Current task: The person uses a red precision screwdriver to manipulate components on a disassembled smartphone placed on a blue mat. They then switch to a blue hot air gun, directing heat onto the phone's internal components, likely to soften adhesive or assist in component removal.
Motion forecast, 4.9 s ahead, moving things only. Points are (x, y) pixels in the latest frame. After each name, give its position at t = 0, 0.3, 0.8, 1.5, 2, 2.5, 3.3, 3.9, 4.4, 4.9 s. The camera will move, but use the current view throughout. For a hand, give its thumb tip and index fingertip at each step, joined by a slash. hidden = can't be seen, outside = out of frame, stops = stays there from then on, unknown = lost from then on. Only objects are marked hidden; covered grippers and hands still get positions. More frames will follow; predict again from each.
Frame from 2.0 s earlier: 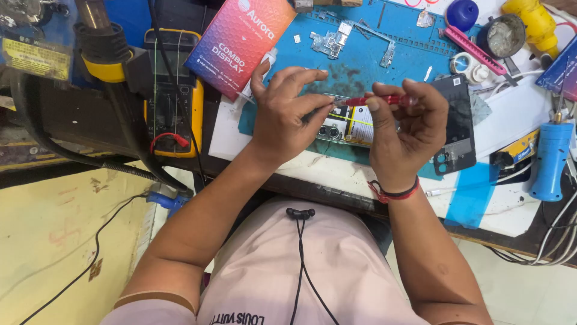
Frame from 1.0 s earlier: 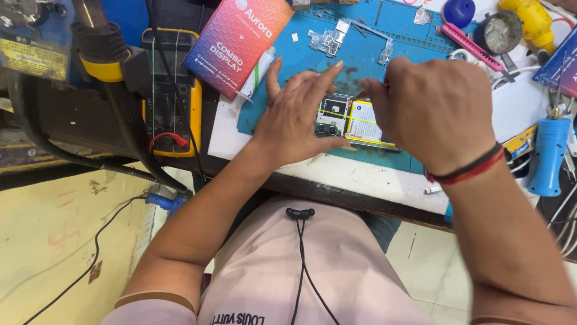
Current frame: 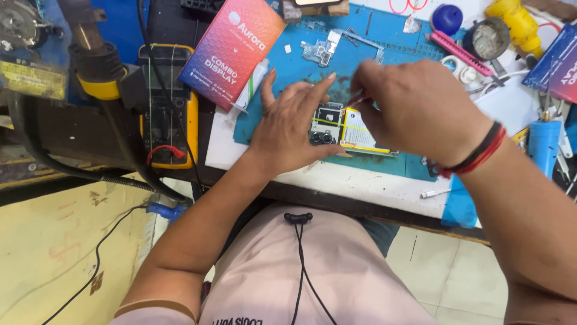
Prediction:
red precision screwdriver: (359, 97) (381, 73) (387, 32) (400, 70) (412, 41) (402, 100) (400, 105) (395, 108) (416, 107) (447, 129)
left hand: (345, 156)/(330, 73) (331, 110)/(325, 78) (320, 55)/(314, 30) (347, 90)/(343, 78) (341, 85)/(336, 69) (348, 108)/(346, 101) (344, 111)/(346, 101) (344, 112)/(346, 102) (352, 66)/outside (355, 122)/(342, 56)
right hand: (357, 105)/(363, 96) (376, 76)/(392, 61) (381, 30)/(406, 19) (400, 71)/(428, 50) (412, 36)/(437, 25) (404, 102)/(432, 89) (398, 106)/(427, 95) (390, 111)/(418, 101) (411, 106)/(444, 91) (449, 130)/(489, 119)

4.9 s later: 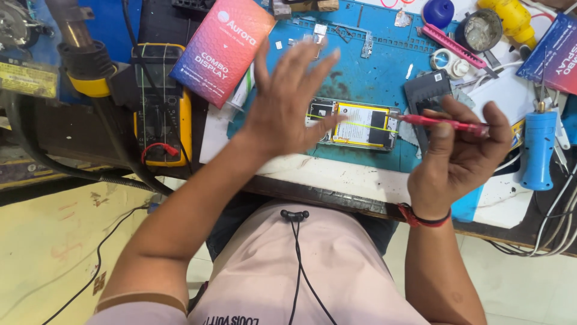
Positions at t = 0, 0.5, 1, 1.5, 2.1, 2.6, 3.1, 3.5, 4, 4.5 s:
red precision screwdriver: (442, 123) (445, 123) (424, 117) (407, 119) (418, 117) (475, 101) (442, 110) (419, 114) (415, 111) (407, 109)
left hand: (348, 118)/(332, 51) (331, 150)/(327, 86) (331, 151)/(325, 86) (330, 149)/(322, 85) (332, 152)/(324, 88) (335, 151)/(329, 87) (336, 149)/(328, 86) (335, 148)/(329, 85) stops
right hand: (443, 124)/(484, 112) (449, 126)/(482, 111) (420, 116)/(441, 103) (415, 115)/(451, 124) (418, 130)/(426, 116) (471, 103)/(511, 82) (443, 114)/(472, 100) (420, 109)/(437, 113) (428, 103)/(462, 120) (415, 106)/(427, 99)

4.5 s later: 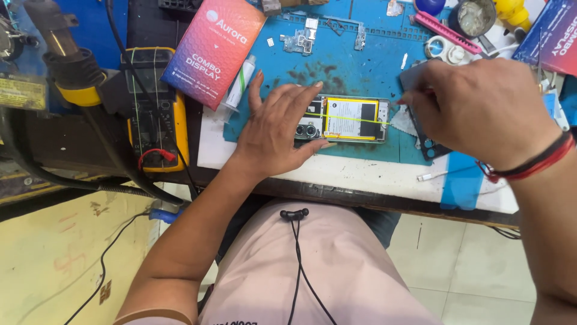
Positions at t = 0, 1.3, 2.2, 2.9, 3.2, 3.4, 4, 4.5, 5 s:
red precision screwdriver: (401, 102) (434, 80) (393, 125) (419, 117) (413, 117) (409, 117) (406, 122) (406, 120) (396, 120)
disassembled smartphone: (343, 119) (336, 112) stops
left hand: (327, 146)/(316, 82) (351, 139)/(345, 107) (347, 133)/(350, 126) (361, 150)/(354, 126) (361, 149)/(354, 126) (361, 149)/(354, 127) (359, 149)/(354, 128) (359, 147)/(353, 128) (357, 145)/(353, 128)
right hand: (410, 99)/(421, 90) (441, 79)/(469, 65) (399, 127)/(425, 111) (425, 118)/(442, 100) (420, 118)/(433, 100) (415, 116)/(428, 96) (406, 127)/(428, 122) (404, 133)/(415, 117) (401, 115)/(433, 129)

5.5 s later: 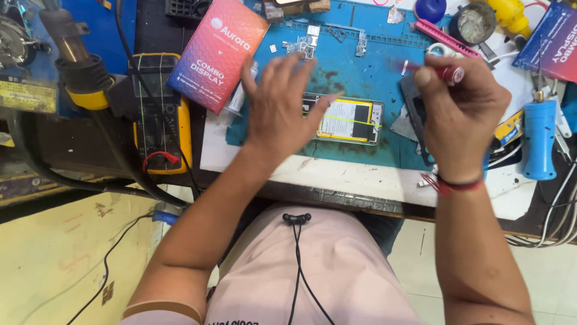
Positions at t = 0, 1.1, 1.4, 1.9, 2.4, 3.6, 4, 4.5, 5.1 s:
red precision screwdriver: (433, 70) (394, 89) (385, 102) (383, 110) (377, 116) (372, 119) (360, 122) (368, 122) (393, 134)
left hand: (334, 98)/(310, 63) (338, 117)/(337, 94) (337, 119)/(335, 113) (337, 119)/(334, 113) (337, 120)/(334, 113) (337, 122)/(336, 116) (336, 122)/(334, 116) (345, 131)/(338, 123) (353, 148)/(343, 124)
right hand: (422, 70)/(427, 65) (412, 81)/(421, 67) (398, 94)/(412, 79) (389, 107)/(411, 95) (373, 113)/(395, 94) (376, 121)/(393, 109) (359, 125)/(377, 113) (374, 127)/(386, 107) (398, 136)/(406, 113)

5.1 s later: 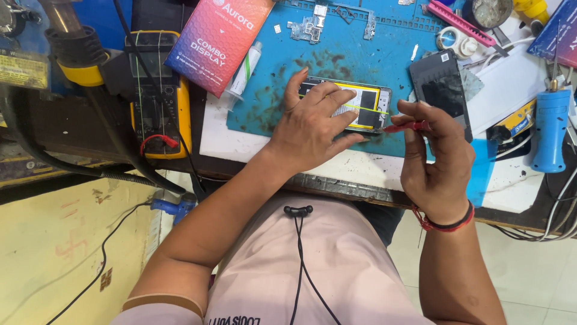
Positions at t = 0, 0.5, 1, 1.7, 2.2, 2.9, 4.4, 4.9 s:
red precision screwdriver: (406, 127) (402, 129) (395, 134) (398, 135) (433, 129) (476, 122) hidden hidden
left hand: (360, 140)/(351, 115) (359, 141)/(351, 116) (359, 140)/(352, 117) (359, 138)/(354, 117) (359, 138)/(355, 118) (360, 136)/(354, 116) (358, 139)/(351, 121) (354, 116)/(346, 105)
right hand: (410, 129)/(421, 105) (404, 129)/(412, 106) (405, 134)/(435, 151) (398, 139)/(422, 142) (392, 129)/(422, 146) (455, 107)/(472, 114) unknown

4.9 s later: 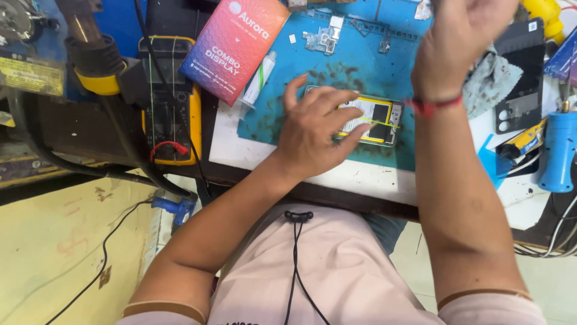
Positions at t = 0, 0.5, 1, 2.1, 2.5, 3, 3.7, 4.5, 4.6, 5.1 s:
red precision screwdriver: hidden (416, 94) (417, 104) (466, 144) (436, 144) (426, 146) (413, 147) (418, 154) (417, 153) (397, 180)
left hand: (366, 127)/(359, 116) (357, 109)/(352, 101) (358, 115)/(356, 108) (371, 146)/(363, 124) (371, 145)/(364, 123) (372, 146)/(366, 125) (373, 148)/(367, 125) (374, 149)/(370, 127) (375, 149)/(369, 127) (374, 163)/(378, 147)
right hand: outside (428, 92)/(455, 75) (422, 105)/(458, 86) (469, 146)/(508, 132) (439, 147)/(466, 131) (414, 147)/(434, 147) (417, 152)/(445, 157) (420, 160)/(439, 171) (419, 156)/(442, 171) (391, 181)/(398, 175)

